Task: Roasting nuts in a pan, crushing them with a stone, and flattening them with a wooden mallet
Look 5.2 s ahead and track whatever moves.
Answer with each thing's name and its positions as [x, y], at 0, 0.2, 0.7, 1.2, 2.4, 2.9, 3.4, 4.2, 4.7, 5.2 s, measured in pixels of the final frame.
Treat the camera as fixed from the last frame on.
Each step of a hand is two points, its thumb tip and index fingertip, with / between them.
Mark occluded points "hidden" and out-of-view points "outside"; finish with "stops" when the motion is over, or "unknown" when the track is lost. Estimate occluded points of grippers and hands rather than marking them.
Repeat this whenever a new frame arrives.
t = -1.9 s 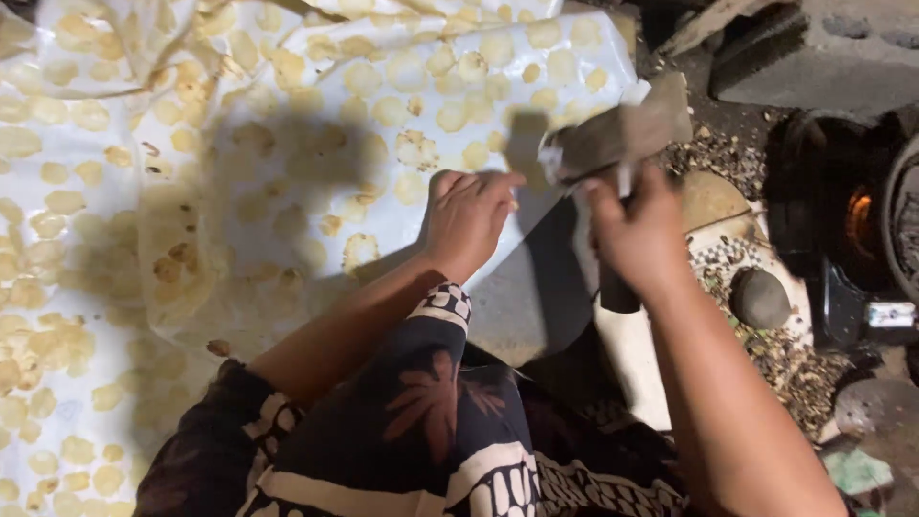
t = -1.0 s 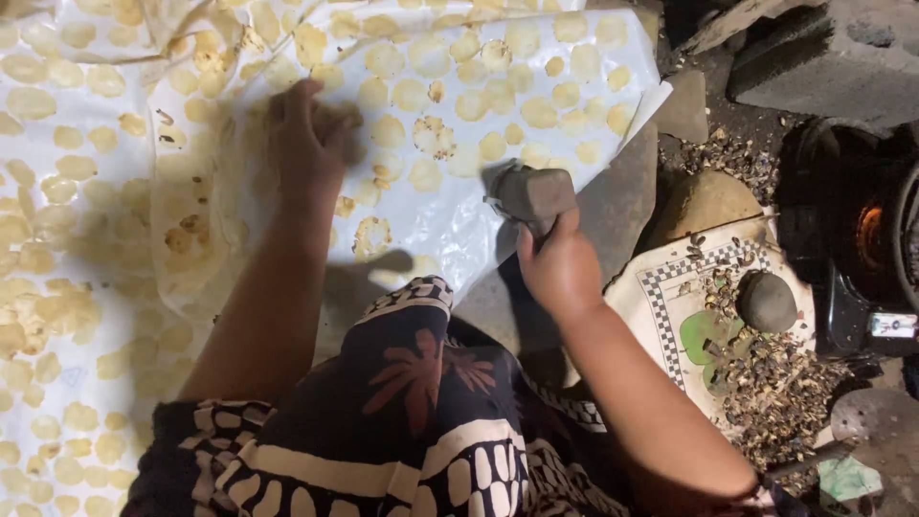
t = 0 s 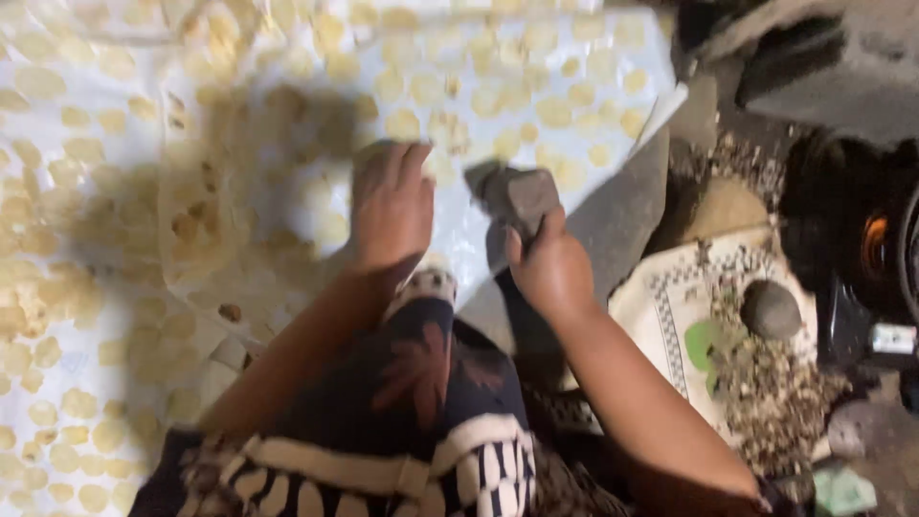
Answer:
block-headed mallet with dark handle: [526, 210] [541, 181] [575, 160] [492, 186] [438, 167] [460, 230] stops
handful of roasted nuts: hidden hidden hidden hidden hidden hidden hidden [901, 262] [901, 247] [810, 295]
left hand: [442, 187]/[437, 148] [409, 187]/[405, 161] [459, 206]/[464, 199] [400, 189]/[389, 170] [350, 201]/[359, 176] [352, 197]/[360, 186] [420, 130]/[419, 113] [722, 385]/[718, 372] [749, 376]/[753, 370] [753, 269]/[767, 297]
right hand: [513, 236]/[545, 235] [535, 205]/[564, 203] [551, 197]/[575, 191] [490, 223]/[521, 213] [433, 214]/[470, 192] [570, 265]/[576, 240] [704, 342]/[709, 328] [908, 304]/[906, 303] [880, 263]/[891, 247] [831, 329]/[830, 306]

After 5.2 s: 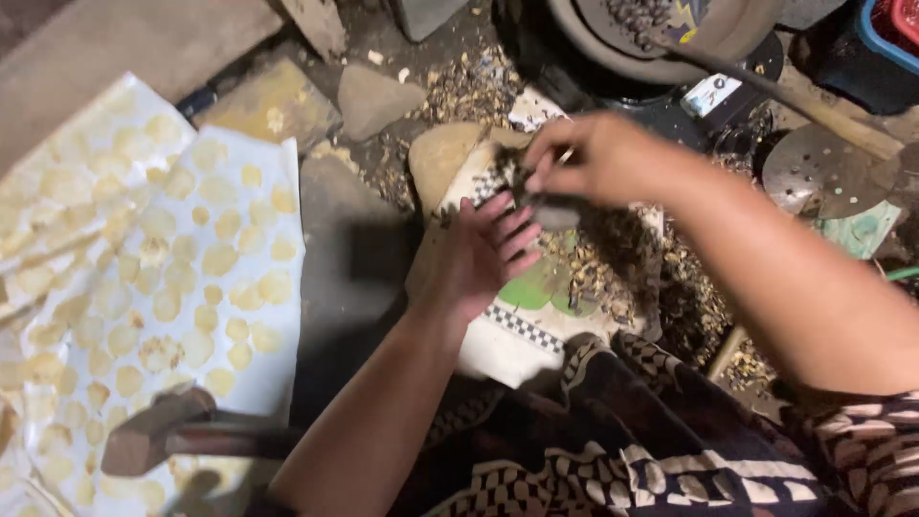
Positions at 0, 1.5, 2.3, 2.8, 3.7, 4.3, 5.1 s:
round grey crushing stone: [556, 213] [542, 283] [533, 274] [528, 256] [502, 248] [547, 206] [561, 209]
handful of roasted nuts: [517, 178] [512, 268] [503, 269] [478, 269] [500, 275] [516, 280] [519, 273]
left hand: [464, 198]/[509, 199] [513, 276]/[507, 262] [504, 274]/[498, 265] [481, 272]/[477, 261] [489, 284]/[453, 247] [488, 280]/[456, 248] [483, 284]/[461, 247]
right hand: [553, 194]/[533, 176] [542, 306]/[537, 263] [531, 296]/[530, 252] [526, 278]/[525, 236] [505, 271]/[498, 231] [549, 260]/[529, 213] [537, 299]/[530, 289]

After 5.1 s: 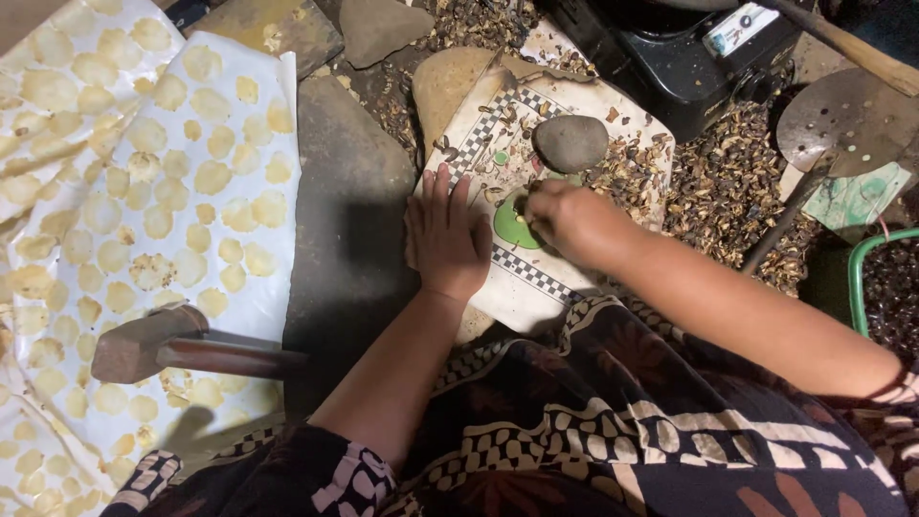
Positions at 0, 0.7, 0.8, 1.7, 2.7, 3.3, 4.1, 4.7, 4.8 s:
block-headed mallet with dark handle: [178, 349] [178, 349] [178, 349] hidden [241, 279] [210, 302] [251, 366] [237, 360] [218, 350]
left hand: [486, 218]/[465, 176] [500, 211]/[502, 203] [498, 205]/[496, 197] [371, 123]/[392, 103] [288, 296]/[292, 290] [152, 345]/[138, 337] [231, 337]/[193, 329] [185, 353]/[180, 357] [207, 353]/[195, 354]
right hand: [539, 234]/[532, 224] [583, 216]/[586, 205] [585, 229]/[591, 221] [540, 118]/[527, 101] [253, 307]/[285, 290] [224, 328]/[256, 299] [276, 383]/[313, 360] [260, 382]/[289, 352] [238, 377]/[270, 341]

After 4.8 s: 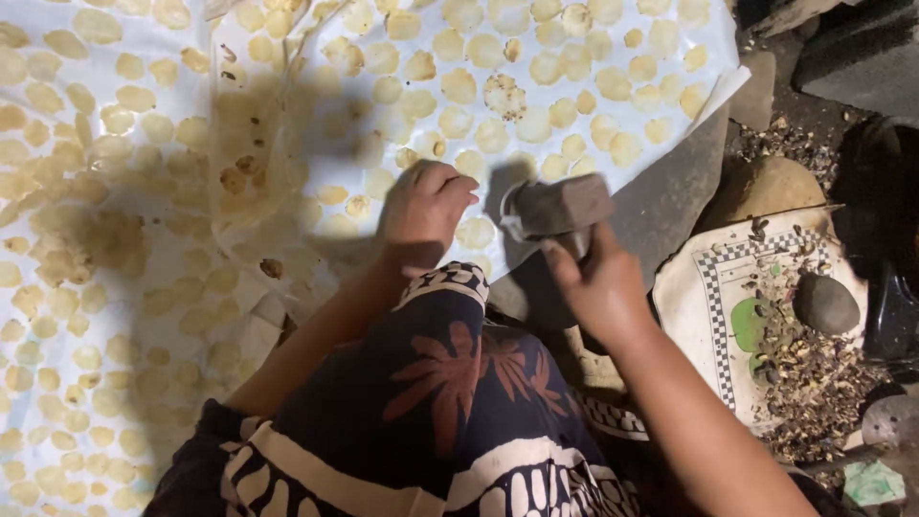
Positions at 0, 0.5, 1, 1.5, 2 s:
block-headed mallet with dark handle: [563, 220] [567, 235] [538, 207] [555, 207] [500, 210]
left hand: [480, 196]/[472, 188] [497, 202]/[496, 196] [455, 165]/[455, 140] [451, 163]/[445, 153] [429, 181]/[432, 160]
right hand: [538, 249]/[574, 245] [552, 260]/[582, 260] [520, 237]/[559, 229] [538, 237]/[570, 233] [500, 242]/[530, 227]

